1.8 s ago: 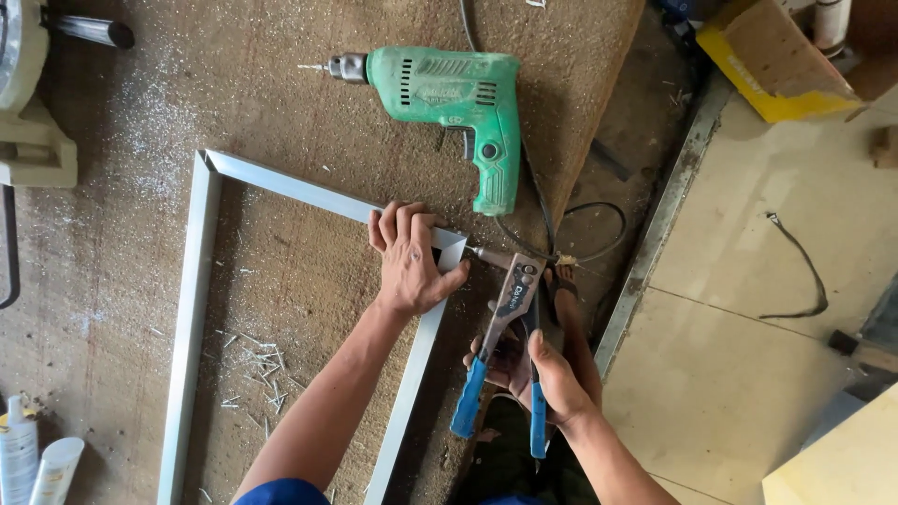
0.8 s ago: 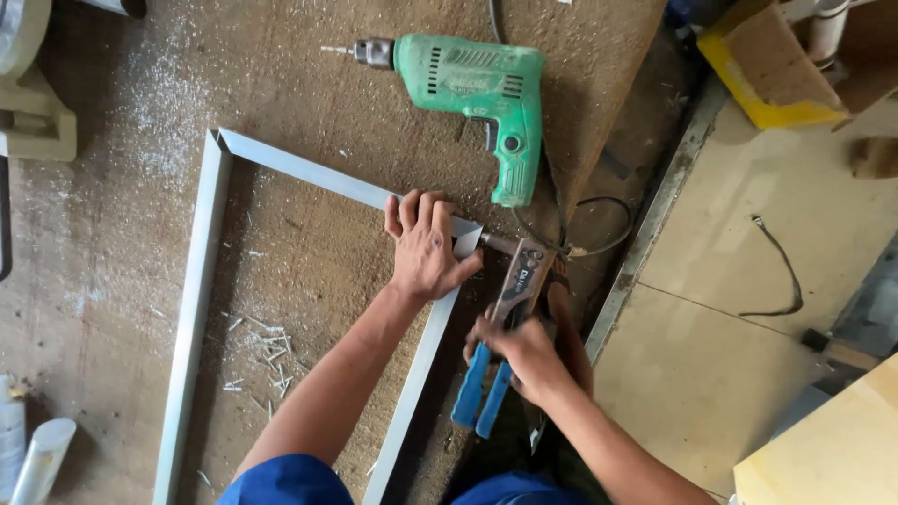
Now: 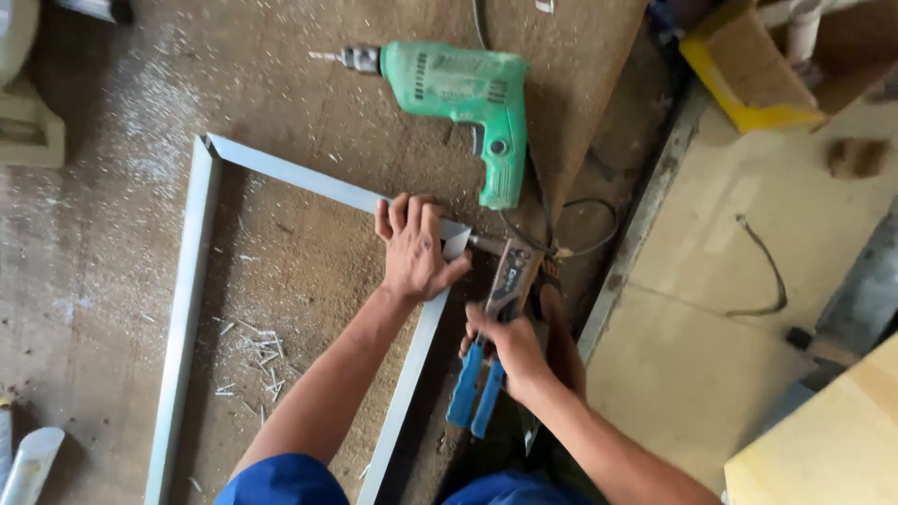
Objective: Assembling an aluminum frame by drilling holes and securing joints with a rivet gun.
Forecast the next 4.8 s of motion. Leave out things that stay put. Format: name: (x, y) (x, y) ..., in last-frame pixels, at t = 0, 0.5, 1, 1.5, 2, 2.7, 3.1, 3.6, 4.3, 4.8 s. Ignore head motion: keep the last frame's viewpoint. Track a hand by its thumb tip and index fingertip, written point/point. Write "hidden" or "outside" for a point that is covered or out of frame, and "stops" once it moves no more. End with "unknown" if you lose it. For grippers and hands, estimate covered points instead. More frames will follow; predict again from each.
green electric drill: (466, 93) (466, 93) (466, 93) (466, 93) (463, 91) (515, 123) (514, 126) (516, 126) (586, 232) (588, 249)
blue-handled rivet gun: (495, 323) (497, 337) (492, 327) (542, 13) (554, 2) stops
rectangular aluminum frame: (295, 330) (297, 342) (302, 351) (266, 340) (266, 345) (290, 347) (292, 343) (292, 341) (298, 332) (299, 323)
left hand: (470, 253)/(443, 216) (470, 258)/(444, 223) (473, 256)/(446, 223) (465, 225)/(438, 221) (457, 240)/(440, 215) (411, 235)/(419, 211) (436, 242)/(426, 229) (437, 226)/(422, 230) (432, 193)/(434, 185) (426, 168)/(414, 149)
right hand: (468, 326)/(482, 309) (494, 363)/(470, 317) (474, 311)/(478, 318) (554, 77)/(568, 2) (491, 133)/(523, 84) (534, 167)/(560, 116) (530, 168)/(555, 118) (525, 167)/(551, 120) (601, 266)/(608, 221) (597, 292)/(585, 257)

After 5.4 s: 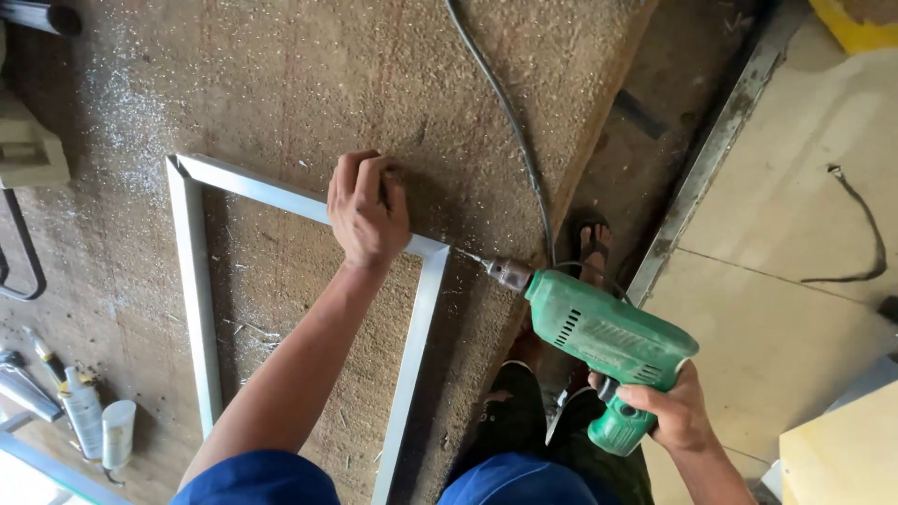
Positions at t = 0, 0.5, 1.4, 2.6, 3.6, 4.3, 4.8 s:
green electric drill: (610, 344) (605, 342) (614, 330) (549, 146) (410, 35) stops
rectangular aluminum frame: (302, 351) (300, 350) (300, 346) (293, 347) (298, 438) stops
left hand: (389, 179)/(391, 168) (392, 179)/(395, 170) (406, 180)/(419, 183) (343, 201)/(296, 176) outside outside outside
right hand: (623, 392)/(615, 333) (619, 387)/(609, 338) (625, 364)/(627, 311) (518, 190)/(534, 154) outside/(326, 479) outside outside

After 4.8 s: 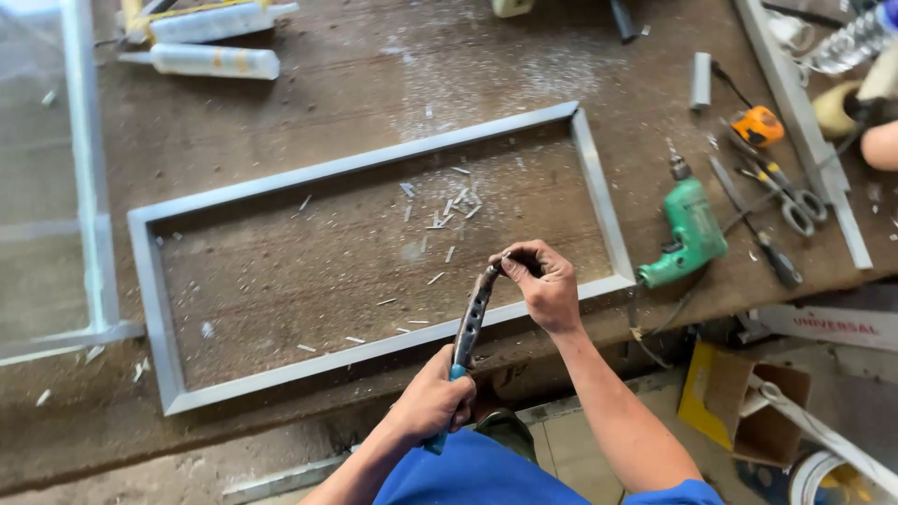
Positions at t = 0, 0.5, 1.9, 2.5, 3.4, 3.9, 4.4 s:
blue-handled rivet gun: (464, 344) (613, 355) (615, 352) (612, 348) (604, 339) (593, 340) (595, 335)
rectangular aluminum frame: (386, 260) (386, 260) (434, 221) (455, 223) (484, 225) (498, 224) (519, 230)
small silver rivet: (495, 262) (685, 278) (647, 299) (637, 295) hidden hidden hidden
left hand: (464, 391)/(470, 368) (670, 384)/(648, 381) (648, 262)/(627, 262) stops
right hand: (502, 259)/(505, 256) (610, 369)/(628, 320) (650, 359)/(621, 335) (638, 353)/(612, 330) (608, 345)/(598, 318) (603, 377)/(591, 355) (608, 322)/(595, 319)

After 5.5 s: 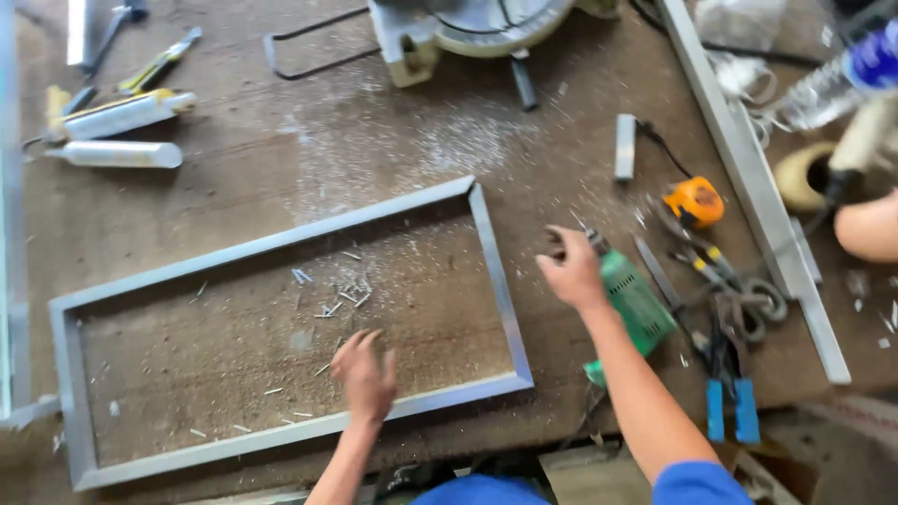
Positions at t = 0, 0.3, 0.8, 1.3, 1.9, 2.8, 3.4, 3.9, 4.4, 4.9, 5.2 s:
green electric drill: (634, 309) (634, 309) (634, 309) (634, 309) (634, 309) (634, 309) (633, 313) (580, 473) outside (546, 500) (543, 497)
rectangular aluminum frame: (292, 334) (286, 344) (258, 259) (232, 219) (113, 389) (346, 335) (457, 323) (472, 327) (494, 362) stops
left hand: (394, 353)/(380, 335) (291, 425)/(250, 471) (282, 357)/(263, 371) (318, 259)/(316, 279) (87, 406)/(108, 391) (467, 456)/(462, 392) (543, 395)/(558, 355) (538, 396)/(551, 360) (542, 399)/(551, 364) stops
right hand: (547, 260)/(554, 229) (461, 213)/(458, 176) (546, 118)/(535, 103) (568, 133)/(602, 122) (559, 451)/(561, 465) (654, 381)/(670, 371) (635, 354)/(663, 340) (574, 500)/(570, 475) outside outside/(543, 500) outside/(540, 494)

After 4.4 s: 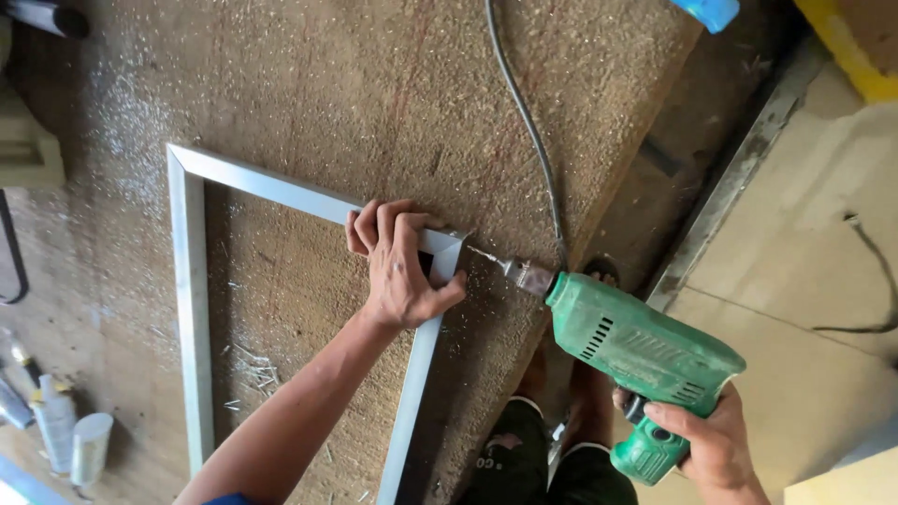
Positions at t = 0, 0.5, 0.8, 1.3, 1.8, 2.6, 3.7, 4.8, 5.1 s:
green electric drill: (645, 358) (637, 350) (633, 348) (654, 351) (664, 347) (653, 344) (642, 189) (426, 59) (426, 59)
blue-handled rivet gun: (706, 11) (706, 11) (706, 11) (706, 11) (706, 11) (706, 11) (706, 11) (315, 431) outside
rectangular aluminum frame: (302, 344) (290, 349) (290, 349) (309, 346) (315, 341) (309, 338) (307, 339) (287, 458) (287, 458)
left hand: (464, 278)/(433, 227) (464, 278)/(433, 225) (465, 276)/(429, 228) (458, 275)/(428, 228) (456, 279)/(430, 227) (453, 280)/(425, 230) (454, 274)/(416, 220) outside outside
right hand: (650, 407)/(645, 363) (647, 399)/(635, 352) (646, 393)/(630, 344) (654, 400)/(650, 369) (658, 390)/(666, 355) (643, 389)/(652, 357) (651, 262)/(629, 205) (255, 501)/(237, 463) (277, 397)/(262, 398)

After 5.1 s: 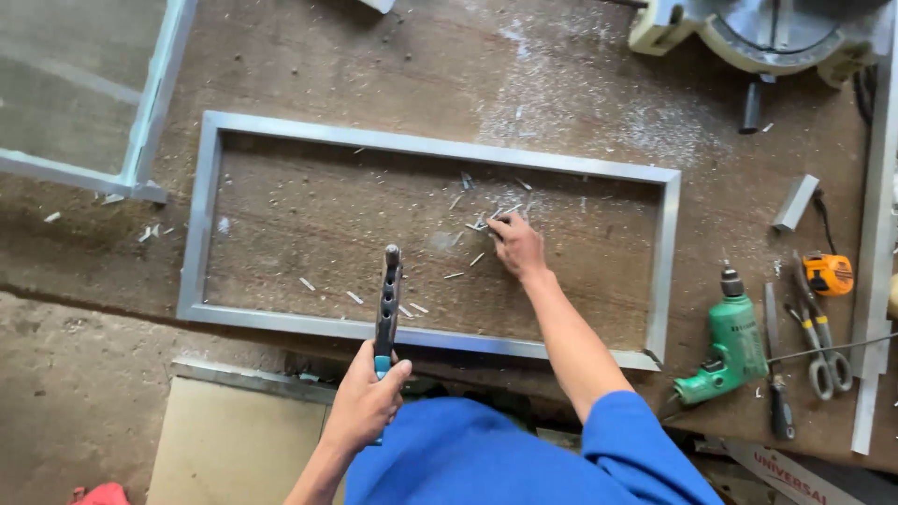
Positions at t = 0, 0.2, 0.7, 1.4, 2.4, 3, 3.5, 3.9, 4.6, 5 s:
blue-handled rivet gun: (386, 330) (378, 334) (438, 331) (568, 389) (622, 413) (606, 457) (612, 422) (618, 412) (621, 409) (613, 406)
rectangular aluminum frame: (432, 241) (432, 241) (432, 241) (432, 241) (432, 241) (432, 241) (488, 221) (475, 213) (475, 217) (481, 224)
small silver rivet: (494, 217) (493, 215) (486, 245) (680, 341) (736, 393) (690, 408) (662, 383) (658, 372) hidden hidden
left hand: (407, 362)/(394, 367) (388, 364)/(373, 368) (440, 368)/(418, 371) (582, 434)/(563, 445) (642, 450)/(613, 451) (643, 459)/(619, 476) (647, 373)/(669, 345) (626, 361)/(651, 341) (629, 365)/(653, 345) (640, 367)/(661, 347)
right hand: (492, 234)/(486, 219) (489, 226)/(495, 225) (495, 250)/(490, 247) (683, 335)/(686, 327) (736, 406)/(749, 377) (624, 489)/(601, 453) (636, 438)/(618, 405) (627, 423)/(619, 395) (642, 417)/(623, 384) (621, 392)/(606, 381)

